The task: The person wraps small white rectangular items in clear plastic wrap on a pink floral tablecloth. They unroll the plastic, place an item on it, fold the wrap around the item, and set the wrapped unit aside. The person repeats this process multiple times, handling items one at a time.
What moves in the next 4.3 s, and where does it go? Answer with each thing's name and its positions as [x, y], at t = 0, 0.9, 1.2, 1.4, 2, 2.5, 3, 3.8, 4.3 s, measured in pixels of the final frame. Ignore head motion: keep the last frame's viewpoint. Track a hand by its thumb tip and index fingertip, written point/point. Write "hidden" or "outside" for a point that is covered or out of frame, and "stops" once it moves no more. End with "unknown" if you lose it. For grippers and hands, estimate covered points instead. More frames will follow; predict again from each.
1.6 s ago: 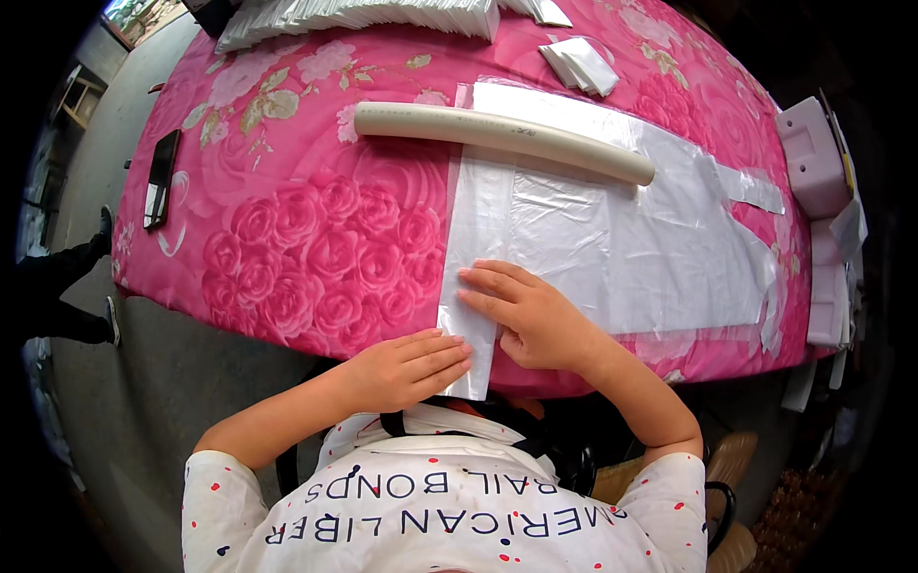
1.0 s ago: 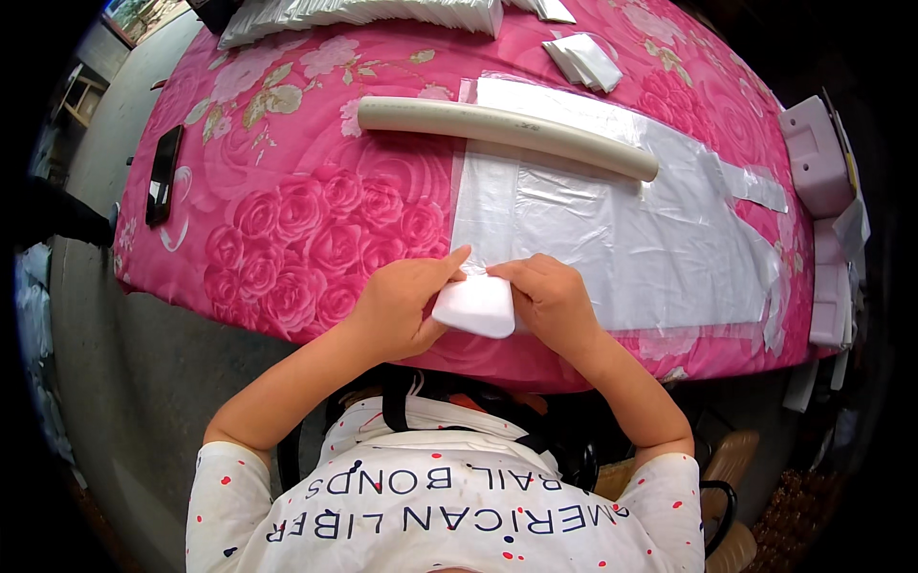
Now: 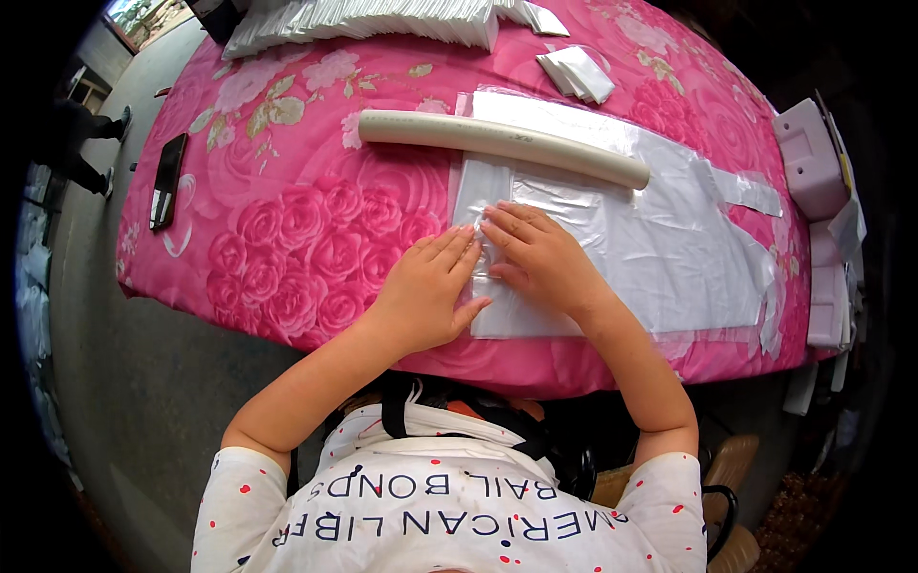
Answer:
folded white plastic apron: [485, 229] [482, 281] [482, 280] [480, 254] [484, 249] [482, 250] [406, 361] [584, 69] [597, 71]
left hand: [479, 299]/[475, 247] [456, 343]/[470, 318] [452, 328]/[467, 286] [454, 284]/[447, 235] [512, 298]/[490, 215] [514, 313]/[489, 216] [399, 381]/[414, 329] [427, 305]/[411, 236] [455, 285]/[439, 222]
right hand: [497, 269]/[489, 224] [509, 303]/[490, 290] [509, 298]/[497, 290] [503, 270]/[502, 276] [500, 259]/[504, 275] [521, 293]/[537, 281] [467, 374]/[465, 336] [605, 82]/[597, 64] [585, 188]/[582, 145]

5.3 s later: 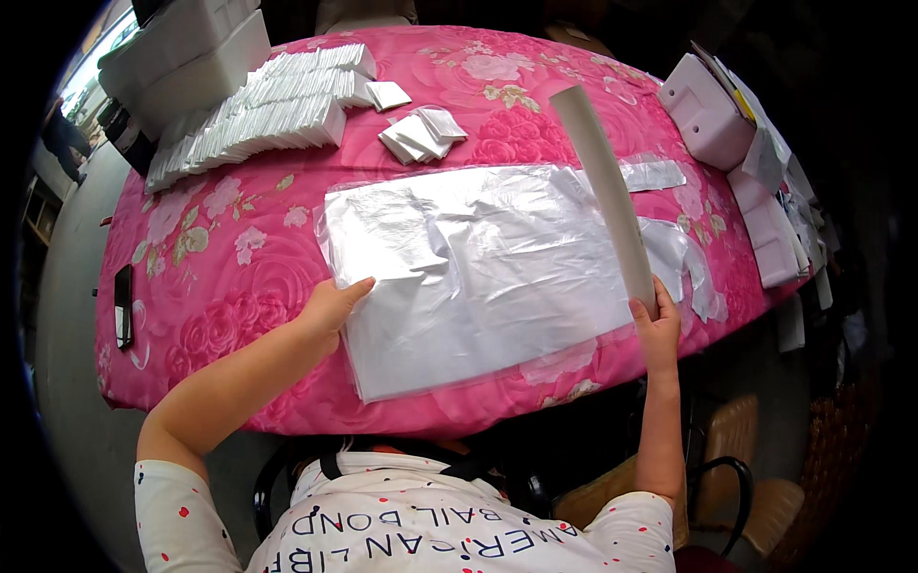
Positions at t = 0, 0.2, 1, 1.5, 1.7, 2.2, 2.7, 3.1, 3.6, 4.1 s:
cream plastic pipe: [614, 201] [620, 202] [561, 263] [347, 328] [344, 340] [339, 342] [339, 342] [340, 338] [364, 334] [392, 329]
stack of flat white plastic aprons: [509, 265] [497, 266] [365, 295] [380, 293] stops
thin white plastic apron: hidden hidden hidden hidden hidden hidden hidden hidden [387, 289] [428, 331]
left hand: [371, 281]/[365, 288] [348, 276]/[346, 279] [191, 303]/[169, 288] [289, 324]/[264, 270] [287, 328]/[261, 273] [286, 328]/[260, 272] [274, 322]/[250, 268] [328, 352]/[301, 288] unknown
right hand: [631, 298]/[645, 272] [632, 303]/[647, 276] [586, 326]/[596, 317] [377, 411]/[394, 345] [381, 367]/[400, 321] [522, 195]/[554, 177] [450, 327]/[452, 279] [636, 291]/[641, 276] [643, 288]/[649, 283] [424, 425]/[416, 405]

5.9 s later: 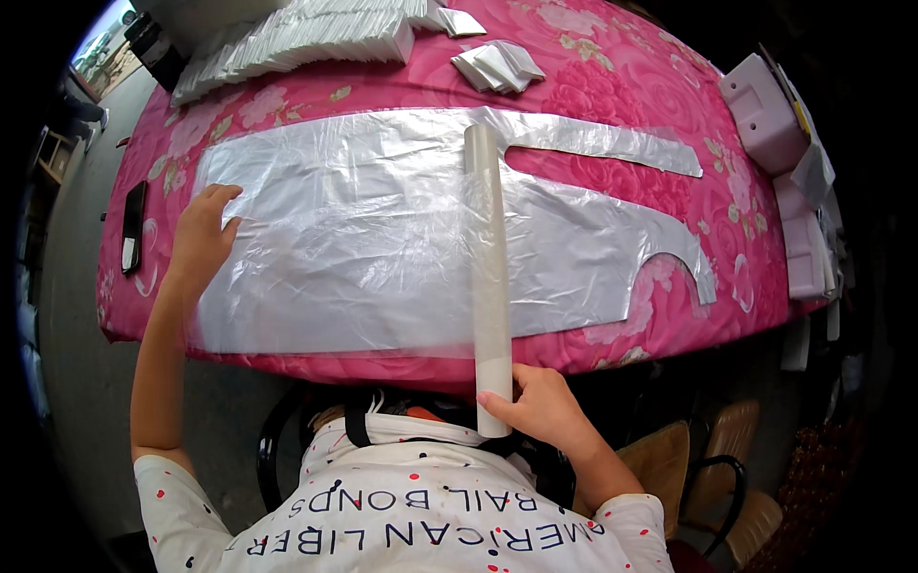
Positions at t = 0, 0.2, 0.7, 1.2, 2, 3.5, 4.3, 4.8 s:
cream plastic pipe: [489, 272] [491, 276] [485, 276] [484, 265] [484, 265] [322, 280] [302, 284] [322, 270]
thin white plastic apron: [351, 236] [355, 231] [355, 231] [359, 227] [333, 218] [277, 227] [260, 246] [281, 243]
left hand: [235, 215]/[239, 187] [431, 284]/[448, 242] [460, 281]/[463, 229] unknown
right hand: [481, 398]/[496, 387] [480, 401]/[494, 390] [476, 280]/[506, 314] [523, 121]/[511, 127] [264, 200]/[266, 174] [285, 381]/[252, 341] [328, 351]/[290, 291] [330, 341]/[306, 271]

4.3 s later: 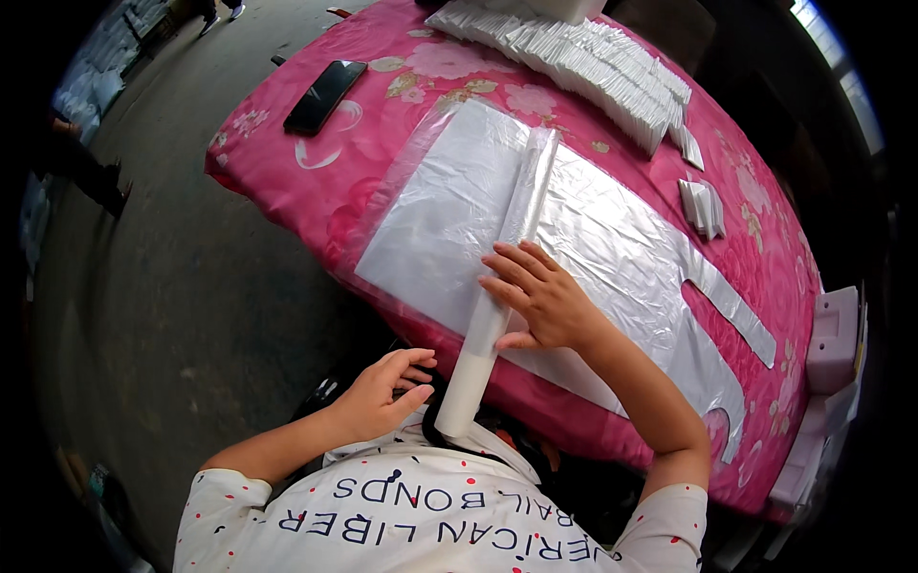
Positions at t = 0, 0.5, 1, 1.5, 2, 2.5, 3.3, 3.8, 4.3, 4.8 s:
cream plastic pipe: [505, 279] [528, 280] [446, 233] [466, 203] [511, 225] [565, 242] [510, 322] [496, 334] [506, 356] [543, 340]
thin white plastic apron: [466, 215] [492, 228] [459, 208] [475, 177] [525, 199] [572, 223] [528, 309] [531, 317] [638, 316] [596, 295]
left hand: [423, 391]/[431, 354] [451, 400]/[444, 343] [402, 349]/[366, 272] [423, 375]/[437, 335] [438, 406]/[493, 349] [442, 364]/[502, 425] [458, 390]/[449, 392] [436, 397]/[438, 396] [370, 415]/[383, 406] [502, 338]/[527, 305]
right hand: [491, 348]/[485, 276] [504, 342]/[514, 271] [388, 220]/[396, 181] [506, 211]/[447, 175] [512, 299]/[484, 263] [543, 365]/[530, 315] [630, 301]/[620, 292] [608, 268]/[602, 275] [711, 281]/[707, 288] [668, 241]/[664, 245]

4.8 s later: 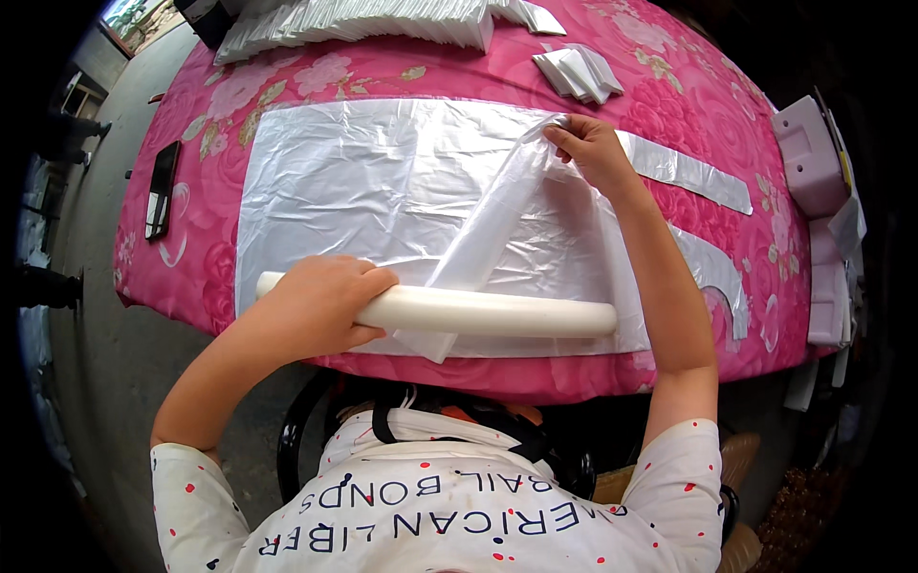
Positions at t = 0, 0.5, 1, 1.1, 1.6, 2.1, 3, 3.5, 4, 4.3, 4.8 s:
cream plastic pipe: [445, 309] [480, 274] [489, 284] [543, 230] [500, 304] [491, 125] [492, 134] stops
thin white plastic apron: [491, 229] [487, 221] [474, 231] [468, 247] [470, 242] [465, 252] [472, 283] [471, 223] [474, 225] [476, 228] [471, 308]
left hand: [384, 336]/[395, 290] [442, 399]/[465, 325] [451, 413]/[475, 345] [449, 412]/[476, 345] [461, 386]/[492, 356] [456, 391]/[490, 363] [453, 323]/[453, 262] [473, 327]/[465, 255] [451, 281]/[457, 257] [450, 281]/[451, 274] [443, 346]/[456, 307]
right hand: [546, 130]/[545, 137] [522, 124]/[521, 130] [506, 304]/[502, 255] [560, 255]/[564, 213] [521, 319]/[504, 280] [496, 141]/[488, 107] [497, 295]/[486, 279] [487, 256]/[500, 259] [498, 257]/[482, 219] [512, 245]/[486, 223] [501, 316]/[487, 303]

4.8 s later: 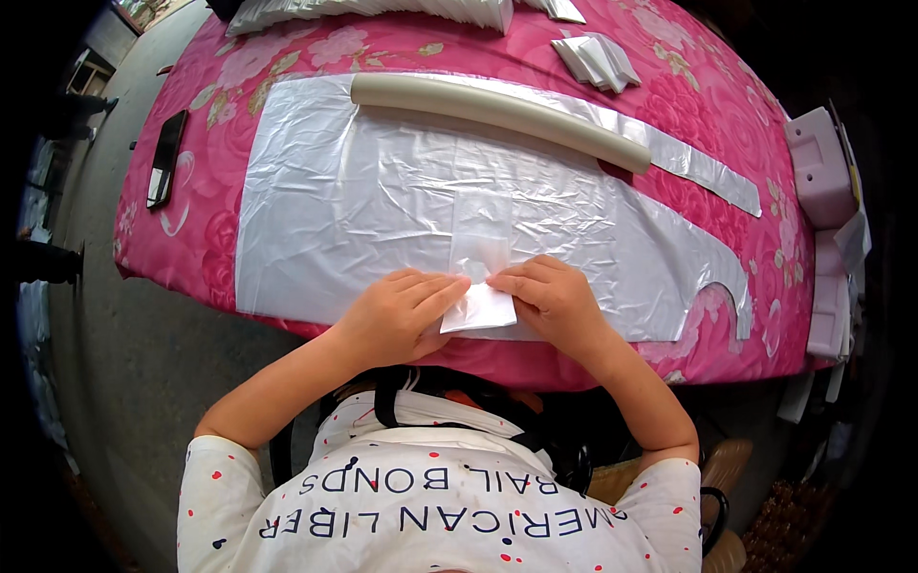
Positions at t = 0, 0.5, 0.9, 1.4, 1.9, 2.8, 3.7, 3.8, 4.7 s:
thin white plastic apron: [479, 286] [482, 233] [485, 232] [486, 235] [419, 282] [610, 72] hidden hidden hidden
small bunch of folded white packets: [595, 62] [595, 62] [595, 62] [595, 62] [595, 62] [593, 71] [585, 131] [562, 172] [557, 189]
left hand: [448, 325]/[464, 285] [454, 244]/[424, 183] [519, 284]/[494, 193] [520, 296]/[488, 192] [358, 363]/[367, 351] [575, 56]/[557, 62] [603, 197]/[551, 85] [578, 243]/[534, 112] [530, 215]/[533, 179]
right hand: [509, 297]/[495, 282] [502, 239]/[508, 256] [501, 236]/[509, 257] [515, 269]/[530, 256] [362, 315]/[368, 249] [622, 74]/[628, 73] [564, 175]/[577, 108] [535, 223]/[560, 140] [541, 224]/[559, 187]

